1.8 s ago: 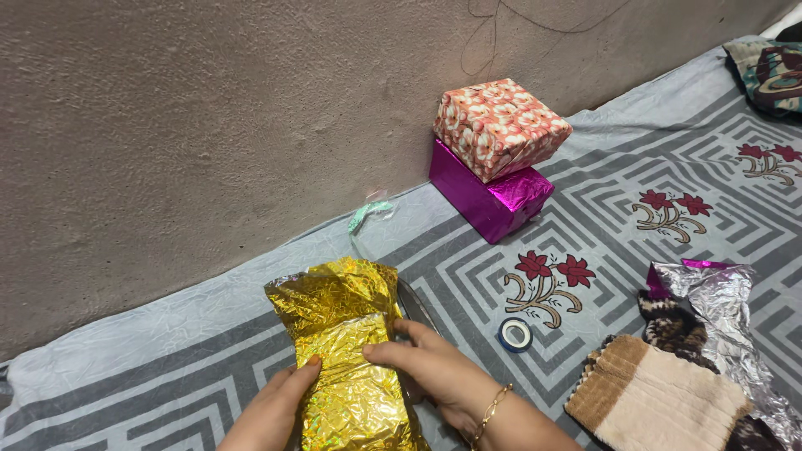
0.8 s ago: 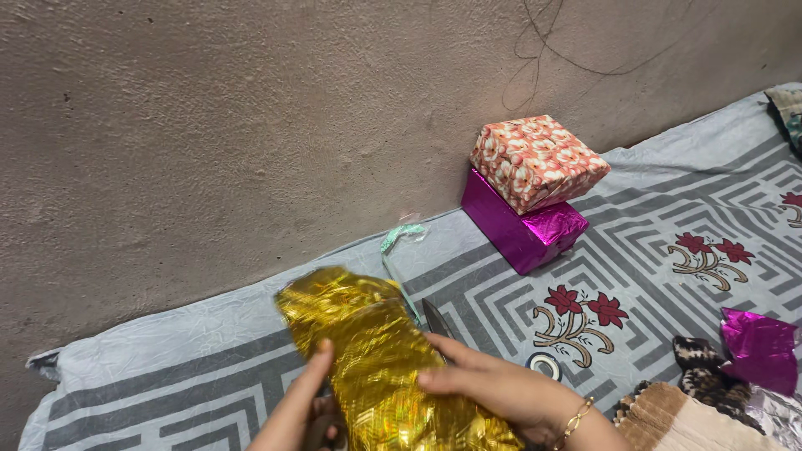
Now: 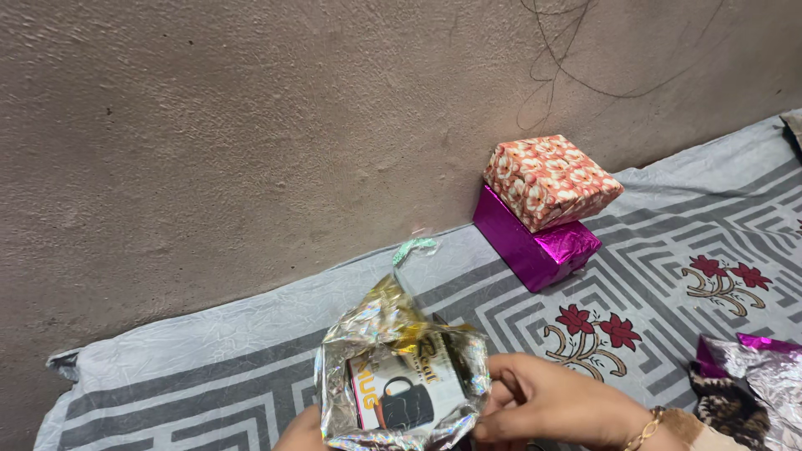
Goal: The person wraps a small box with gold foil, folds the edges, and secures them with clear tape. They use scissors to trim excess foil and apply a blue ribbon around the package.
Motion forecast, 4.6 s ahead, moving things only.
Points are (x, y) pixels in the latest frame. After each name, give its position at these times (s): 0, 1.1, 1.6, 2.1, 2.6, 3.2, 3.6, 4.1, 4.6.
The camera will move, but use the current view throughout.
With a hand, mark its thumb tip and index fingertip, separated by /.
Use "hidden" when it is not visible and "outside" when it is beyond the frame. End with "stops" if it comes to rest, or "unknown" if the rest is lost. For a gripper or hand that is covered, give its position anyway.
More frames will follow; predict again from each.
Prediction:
box wrapped in gold foil: (401, 382) (405, 379) (403, 384) (424, 387) (423, 380) (402, 374) (392, 372) (391, 362) (398, 357)
left hand: (367, 420)/(357, 388) (383, 383)/(360, 373) (381, 385)/(368, 365) (390, 392)/(378, 368) (379, 385)/(374, 362) (375, 379)/(363, 362) (363, 371)/(349, 356) (342, 357)/(335, 360) (347, 358)/(345, 339)
right hand: (479, 430)/(481, 412) (444, 370)/(459, 366) (446, 386)/(454, 368) (498, 339)/(499, 320) (512, 323)/(500, 327) (421, 409)/(398, 379) (415, 411)/(394, 375) (408, 404)/(390, 370) (391, 409)/(408, 394)

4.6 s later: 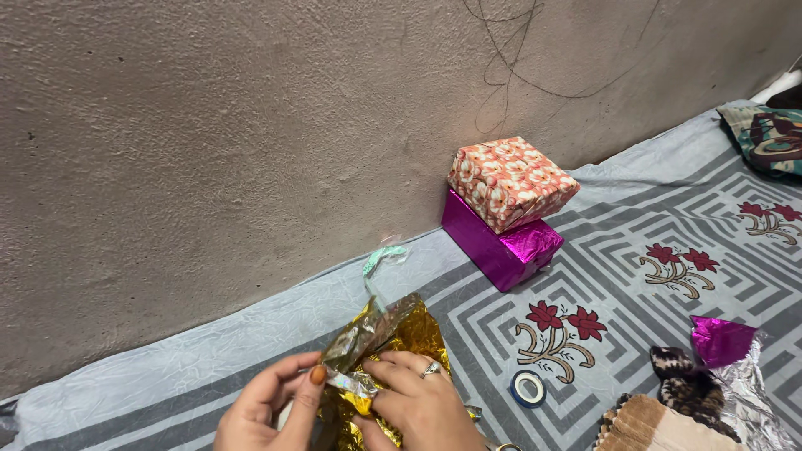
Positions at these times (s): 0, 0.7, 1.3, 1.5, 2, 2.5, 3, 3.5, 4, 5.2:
box wrapped in gold foil: (370, 373) (381, 382) (394, 386) (383, 385) (386, 389) (393, 392) (375, 397) (378, 396) (374, 394) (367, 376)
roll of clear tape: (287, 417) hidden hidden hidden hidden hidden hidden hidden hidden (397, 447)
left hand: (317, 379)/(315, 359) (377, 410)/(348, 368) (374, 407)/(345, 373) (378, 416)/(354, 368) (379, 413)/(352, 376) (384, 410)/(355, 383) (380, 401)/(347, 392) (370, 402)/(351, 370) (366, 384)/(349, 357) (366, 449)/(379, 404)
right hand: (365, 428)/(382, 411) (410, 385)/(403, 365) (439, 344)/(444, 334) (378, 411)/(394, 375) (381, 396)/(399, 370) (426, 374)/(441, 328) (405, 401)/(413, 395) (414, 415)/(400, 404) (423, 419)/(392, 411) outside

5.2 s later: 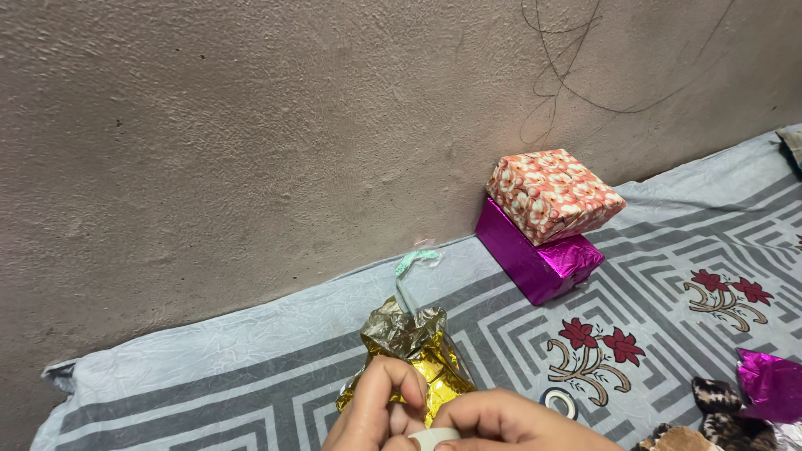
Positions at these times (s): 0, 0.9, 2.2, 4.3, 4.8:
roll of clear tape: (432, 440) (456, 448) (446, 444) (467, 446) (465, 443)
left hand: (400, 439)/(414, 396) outside (427, 430)/(423, 443) unknown
right hand: (446, 448)/(428, 448) outside/(457, 448) (481, 412)/(486, 410) outside/(474, 426) outside/(471, 425)

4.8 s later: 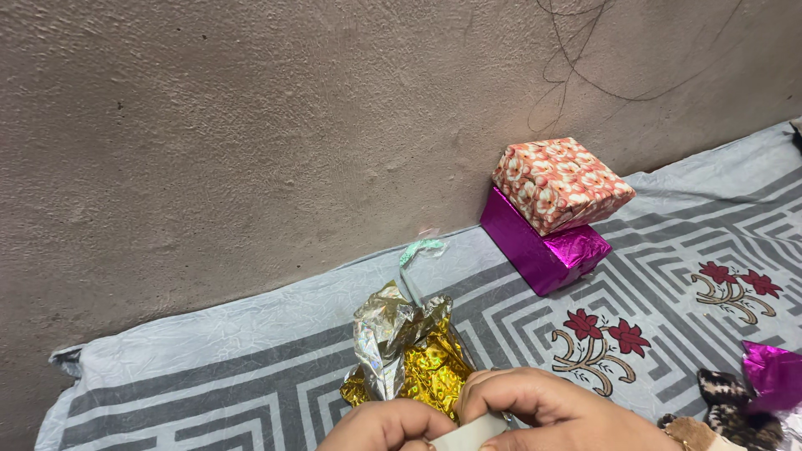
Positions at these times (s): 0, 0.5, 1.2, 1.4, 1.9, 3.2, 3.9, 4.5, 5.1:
roll of clear tape: (469, 436) (456, 426) (443, 414) (446, 418) (442, 422) hidden (421, 442) hidden hidden
left hand: (440, 445)/(451, 446) (437, 443)/(457, 419) (446, 439)/(459, 414) (450, 436)/(462, 413) (442, 429)/(424, 368) unknown
right hand: outside/(475, 418) (486, 434)/(462, 400) (470, 429)/(472, 413) (474, 435)/(477, 411) (459, 425)/(452, 399) (498, 379)/(502, 371) (484, 360)/(489, 351) (486, 361)/(495, 354) (508, 359)/(513, 348)

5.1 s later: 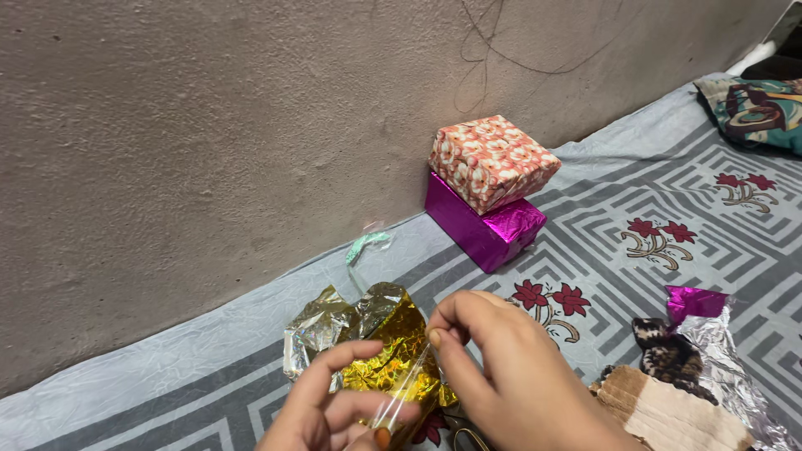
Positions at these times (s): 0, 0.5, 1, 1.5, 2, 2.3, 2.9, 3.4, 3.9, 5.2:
roll of clear tape: hidden hidden (398, 436) (403, 437) (408, 438) (392, 431) (376, 430) (392, 432) (362, 413) (326, 424)
scissors with brass handles: (464, 436) (464, 436) (464, 436) (448, 390) (473, 388) (503, 355) (487, 287) (423, 320) (483, 345) (543, 401)
left hand: (381, 425)/(370, 354) (394, 450)/(412, 398) (389, 402)/(423, 366) (433, 415)/(439, 363) (398, 396)/(405, 342) (383, 386)/(390, 330) (373, 379)/(387, 318) (386, 391)/(401, 328) (373, 408)/(366, 314) (345, 434)/(340, 328)
right hand: (441, 347)/(446, 334) (438, 353)/(443, 342) (473, 362)/(463, 348) (464, 424)/(467, 388) (485, 417)/(503, 406) (505, 381)/(509, 391) (488, 352)/(481, 330) (399, 368)/(419, 354) (520, 387)/(508, 354) (627, 437)/(570, 370)

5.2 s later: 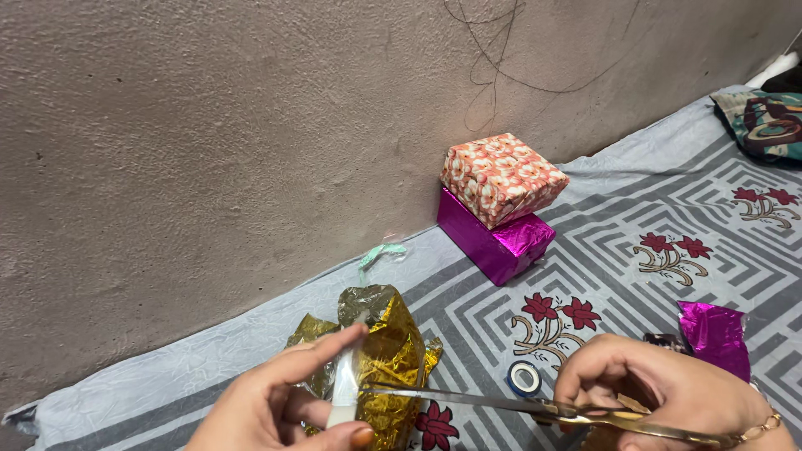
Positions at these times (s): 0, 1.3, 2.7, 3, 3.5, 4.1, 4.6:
roll of clear tape: (341, 423) (364, 441) hidden hidden hidden hidden hidden
scissors with brass handles: (541, 408) (521, 421) (470, 392) (447, 367) (447, 367) (447, 367) hidden
strip of clear tape: hidden (378, 353) (457, 385) (456, 395) (447, 411) (442, 359) (415, 386)
left hand: (359, 432)/(355, 336) outside/(381, 348) (441, 405)/(458, 391) (423, 443)/(450, 418) outside/(443, 441) (385, 449)/(390, 425) (355, 430)/(344, 400)
right hand: (621, 445)/(571, 382) (578, 449)/(545, 426) (487, 422)/(496, 417) (475, 370)/(473, 400) (461, 406)/(448, 412) (463, 350)/(442, 355) (434, 379)/(416, 373)

